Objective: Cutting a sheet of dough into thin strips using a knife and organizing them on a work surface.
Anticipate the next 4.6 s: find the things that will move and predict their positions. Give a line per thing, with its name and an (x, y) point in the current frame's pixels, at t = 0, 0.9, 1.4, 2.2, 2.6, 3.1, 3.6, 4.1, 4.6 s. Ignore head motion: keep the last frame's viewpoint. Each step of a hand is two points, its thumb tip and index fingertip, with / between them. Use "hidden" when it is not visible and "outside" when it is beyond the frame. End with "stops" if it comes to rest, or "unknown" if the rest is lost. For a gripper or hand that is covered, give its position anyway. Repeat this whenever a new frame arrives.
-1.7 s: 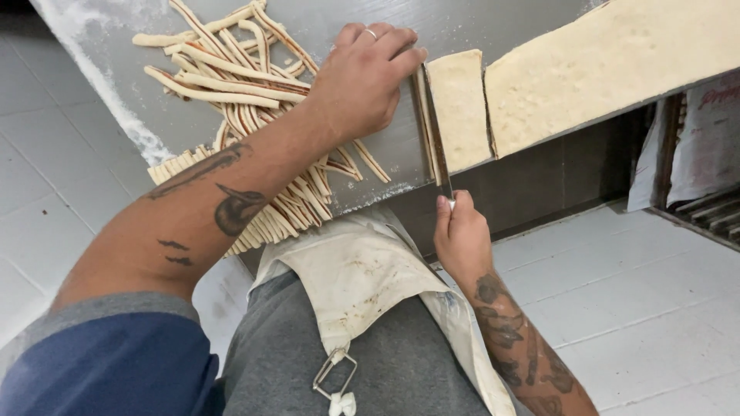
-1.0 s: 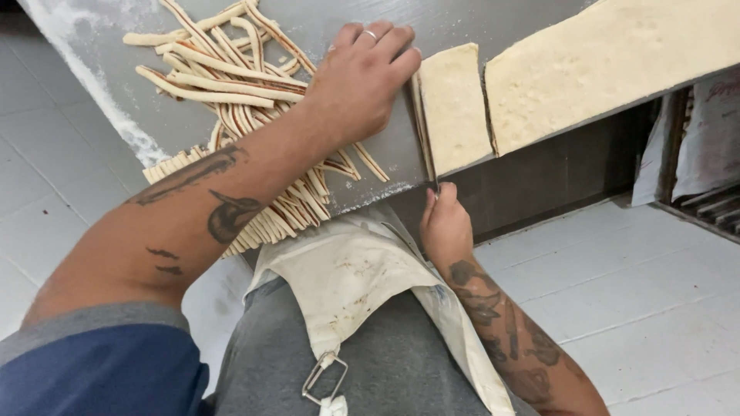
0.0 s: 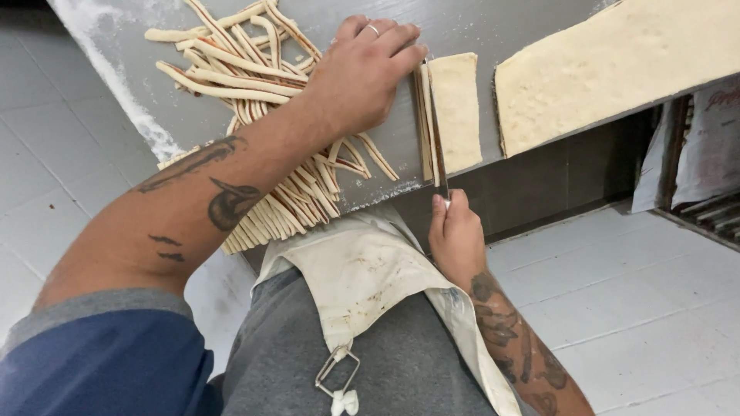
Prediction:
white-handled knife: (438, 148) (419, 146) (413, 150) (474, 158) (411, 130) (385, 110) (381, 98) (389, 102) (395, 46)
small rectangular piece of dough: (457, 112) (457, 112) (441, 125) (477, 116) stops
bunch of dough strips: (425, 125) (425, 125) (407, 145) (461, 136) (394, 112) (352, 90) (343, 70) (356, 78) (345, 38)
left hand: (393, 75)/(423, 49) (367, 92)/(396, 56) (431, 84)/(402, 53) unknown
right hand: (438, 199)/(444, 211) (421, 196)/(424, 206) (426, 197)/(435, 201) (473, 207)/(476, 215) (418, 184)/(421, 206) (399, 166)/(409, 168) (398, 157)/(406, 157) (409, 158)/(416, 155) (399, 124)/(407, 139)

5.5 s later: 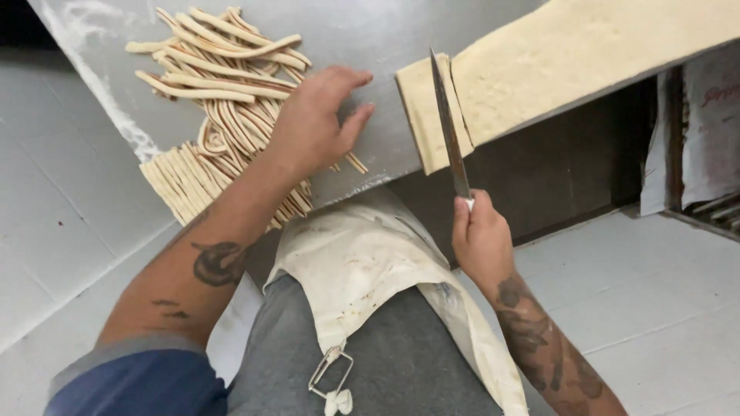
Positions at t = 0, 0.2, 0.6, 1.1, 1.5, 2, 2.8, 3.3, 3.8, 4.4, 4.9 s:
white-handled knife: (452, 141) (433, 136) (427, 136) (421, 137) (419, 126) (421, 111) (434, 119) (421, 114) (424, 117) (421, 120) (422, 125)
single dough strip: hidden hidden hidden (415, 118) (415, 118) (412, 98) (357, 91) (305, 35) stops
left hand: (369, 106)/(368, 75) (393, 97)/(395, 55) (394, 90)/(401, 56) (385, 77)/(396, 56) (377, 78)/(398, 38) (407, 57)/(403, 49) (333, 52)/(327, 52) (386, 55)/(394, 20) (390, 52)/(400, 26) (377, 56)/(398, 28) (358, 81)/(397, 28)
right hand: (460, 202)/(463, 203) (445, 195)/(451, 199) (441, 193)/(450, 201) (434, 189)/(444, 201) (425, 178)/(433, 181) (421, 168)/(429, 165) (415, 180)/(410, 187) (433, 169)/(441, 181) (435, 173)/(441, 183) (430, 171)/(439, 185) (427, 175)/(433, 173)

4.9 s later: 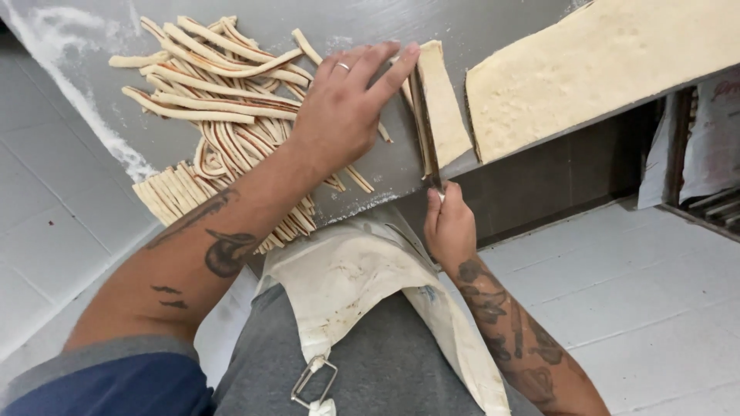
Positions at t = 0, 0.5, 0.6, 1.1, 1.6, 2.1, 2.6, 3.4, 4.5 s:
white-handled knife: (429, 139) (430, 143) (429, 142) (426, 141) (418, 134) (422, 140) (416, 139) (411, 137) (369, 137)
bunch of dough strips: (417, 125) (417, 125) (417, 125) (417, 125) (417, 125) (417, 125) (417, 125) (417, 125) (354, 112)
left hand: (364, 100)/(410, 49) (369, 89)/(405, 45) (369, 85)/(402, 46) (371, 79)/(402, 41) (367, 84)/(399, 44) (350, 97)/(383, 48) (346, 77)/(385, 38) (362, 80)/(388, 48) unknown
right hand: (432, 192)/(438, 187) (440, 202)/(445, 210) (437, 200)/(443, 208) (432, 197)/(439, 201) (424, 192)/(434, 197) (427, 198)/(424, 212) (423, 201)/(430, 211) (419, 191)/(427, 197) (382, 192)/(389, 200)

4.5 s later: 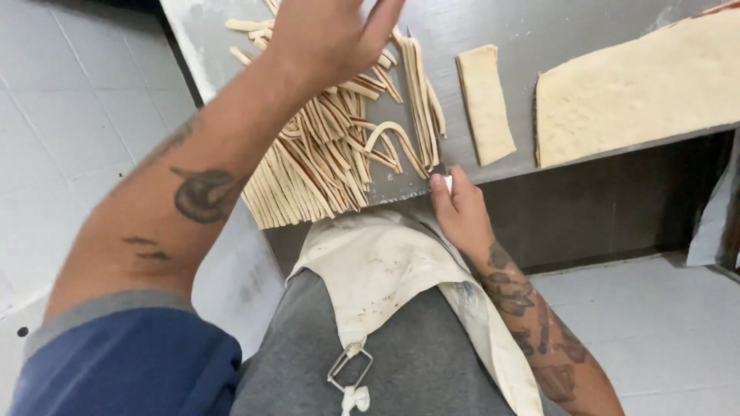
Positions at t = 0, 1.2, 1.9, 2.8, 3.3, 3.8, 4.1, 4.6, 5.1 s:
white-handled knife: (434, 125) (422, 107) (455, 94) (602, 202) (571, 228) (549, 176) (515, 143) stops
small rectangular piece of dough: (486, 105) (486, 105) (486, 105) (486, 105) (512, 120) (513, 112) (522, 114) stops
bunch of dough strips: (420, 104) (410, 96) (400, 103) (332, 86) stops
right hand: (437, 179)/(441, 190) (434, 169)/(434, 172) (455, 158)/(471, 149) (553, 263)/(555, 257) (546, 283)/(544, 275) (539, 239)/(536, 232) (517, 206)/(523, 203) (518, 199)/(523, 198) (518, 195)/(524, 206)

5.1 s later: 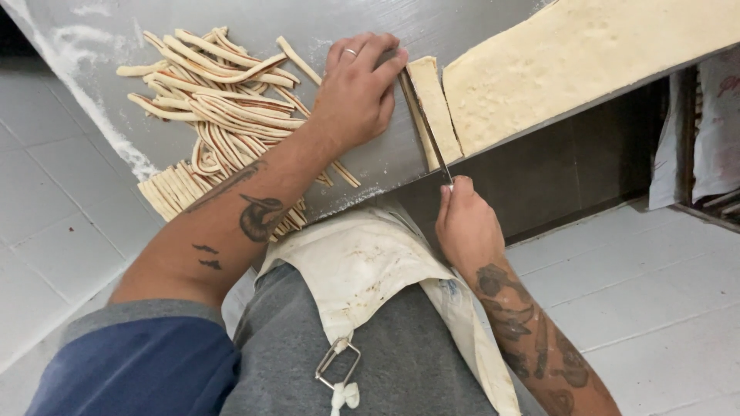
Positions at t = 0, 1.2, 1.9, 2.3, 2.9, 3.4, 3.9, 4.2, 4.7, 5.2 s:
white-handled knife: (431, 136) (422, 146) (435, 139) (436, 135) (433, 133) (417, 167) (446, 126) (445, 124) (437, 130) (439, 133)
left hand: (392, 86)/(404, 53) (389, 88)/(400, 65) (366, 86)/(401, 49) (368, 85)/(402, 50) (379, 81)/(399, 55) (432, 139)/(424, 101) (365, 76)/(396, 54) (365, 70)/(393, 32) (375, 80)/(409, 43) (377, 79)/(410, 45)
right hand: (444, 190)/(453, 199) (431, 191)/(438, 182) (451, 192)/(458, 191) (451, 187)/(458, 191) (445, 183)/(454, 186) (428, 193)/(437, 191) (451, 182)/(460, 196) (450, 183)/(458, 195) (444, 183)/(455, 199) (446, 184)/(455, 200)

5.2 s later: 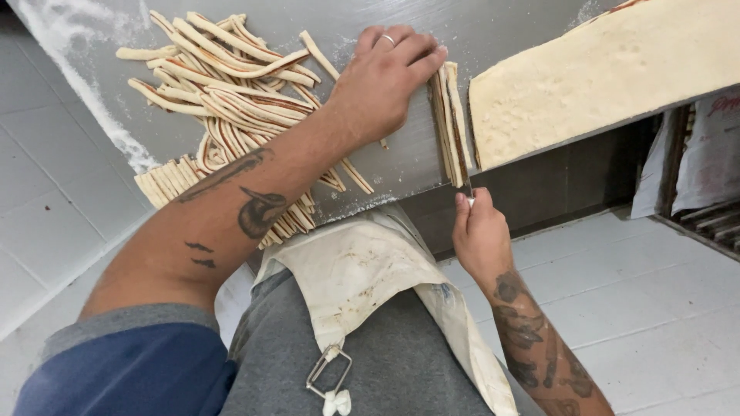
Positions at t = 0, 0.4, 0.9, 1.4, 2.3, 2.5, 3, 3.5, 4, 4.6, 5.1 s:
white-handled knife: (458, 143) (454, 141) (452, 172) (484, 151) (406, 98) (442, 69) (508, 140) (493, 144) (476, 141) (466, 140) (464, 143)
small rectangular piece of dough: (460, 117) (460, 117) (460, 142) (449, 119) (449, 119) (449, 119) (449, 119) (461, 121) (465, 121) stops
bunch of dough strips: (446, 127) (446, 127) (449, 165) (475, 106) (353, 74) (324, 71) (293, 45) stops
left hand: (403, 84)/(442, 52) (405, 86)/(441, 53) (461, 162)/(446, 129) (403, 63)/(416, 53) (367, 115)/(372, 93) (335, 114)/(340, 101) (253, 94)/(202, 39) (445, 154)/(444, 148) (440, 108)/(458, 44) (437, 91)/(455, 54) (437, 87)/(456, 55)
right hand: (461, 197)/(468, 212) (456, 193)/(464, 199) (450, 195)/(460, 197) (478, 202)/(479, 214) (431, 160)/(444, 168) (456, 139)/(470, 147) (504, 200)/(508, 222) (485, 213)/(487, 210) (480, 207)/(484, 209) (473, 201)/(479, 204) (472, 200)/(479, 207)

